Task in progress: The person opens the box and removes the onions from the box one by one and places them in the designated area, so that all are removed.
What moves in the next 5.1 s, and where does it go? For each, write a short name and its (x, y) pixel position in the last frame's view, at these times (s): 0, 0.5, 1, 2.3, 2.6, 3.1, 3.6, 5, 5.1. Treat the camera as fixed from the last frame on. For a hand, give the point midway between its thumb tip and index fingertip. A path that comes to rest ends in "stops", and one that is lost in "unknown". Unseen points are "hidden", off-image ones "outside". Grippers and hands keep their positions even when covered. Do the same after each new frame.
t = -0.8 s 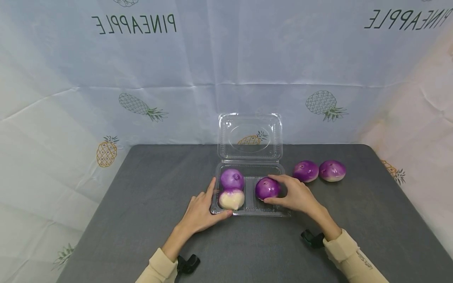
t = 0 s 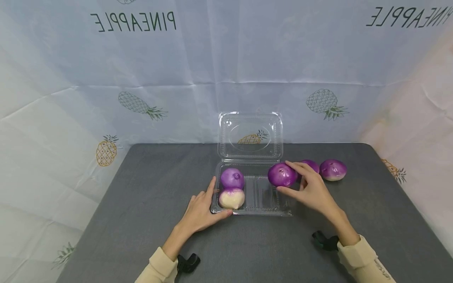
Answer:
dark purple onion: (282, 175) (291, 176) (301, 179) (361, 168) (365, 166) (367, 166) (362, 169) (360, 174) (360, 174)
right hand: (284, 177) (292, 178) (303, 182) (365, 170) (370, 168) (371, 165) (367, 169) (364, 172) (365, 172)

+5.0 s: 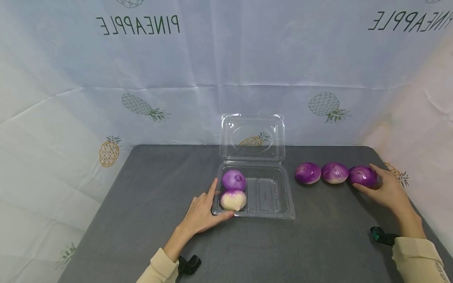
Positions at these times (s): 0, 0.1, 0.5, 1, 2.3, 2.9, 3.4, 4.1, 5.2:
purple and cream onion: (233, 200) (233, 200) (233, 200) (233, 200) (233, 200) (233, 200) (234, 200) (258, 194) (262, 188)
right hand: (366, 174) (367, 175) (371, 170) (349, 164) (257, 187) (235, 200) (235, 201) (256, 196) (259, 191)

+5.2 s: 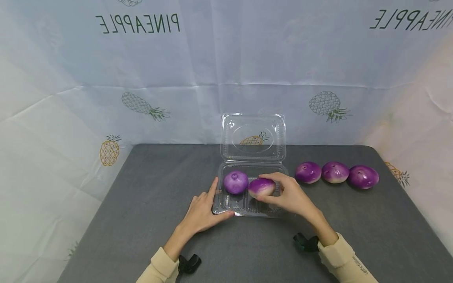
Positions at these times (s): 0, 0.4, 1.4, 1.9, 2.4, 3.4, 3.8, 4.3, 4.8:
purple and cream onion: (262, 188) (270, 186) (300, 188) (316, 193) (319, 196) (319, 199) stops
right hand: (260, 190) (268, 187) (300, 191) (314, 196) (319, 199) (318, 201) (317, 203) stops

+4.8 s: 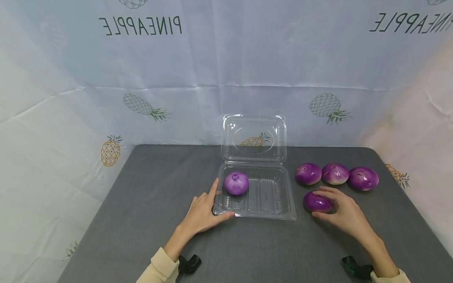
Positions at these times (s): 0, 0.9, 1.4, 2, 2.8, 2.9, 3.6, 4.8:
right hand: (315, 207) (310, 197) (295, 189) (266, 178) (236, 179) (235, 180) (234, 185) (240, 183)

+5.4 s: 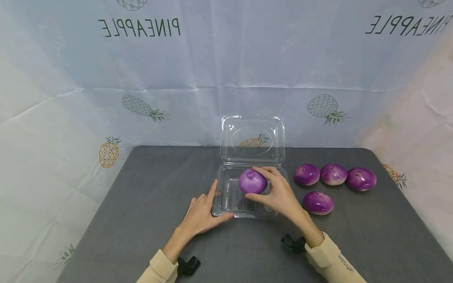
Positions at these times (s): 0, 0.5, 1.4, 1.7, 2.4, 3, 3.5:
round light purple onion: (253, 182) (273, 184) (330, 190) (344, 194) (350, 200) (349, 202) (348, 203)
right hand: (250, 184) (270, 186) (331, 191) (345, 195) (352, 198) stops

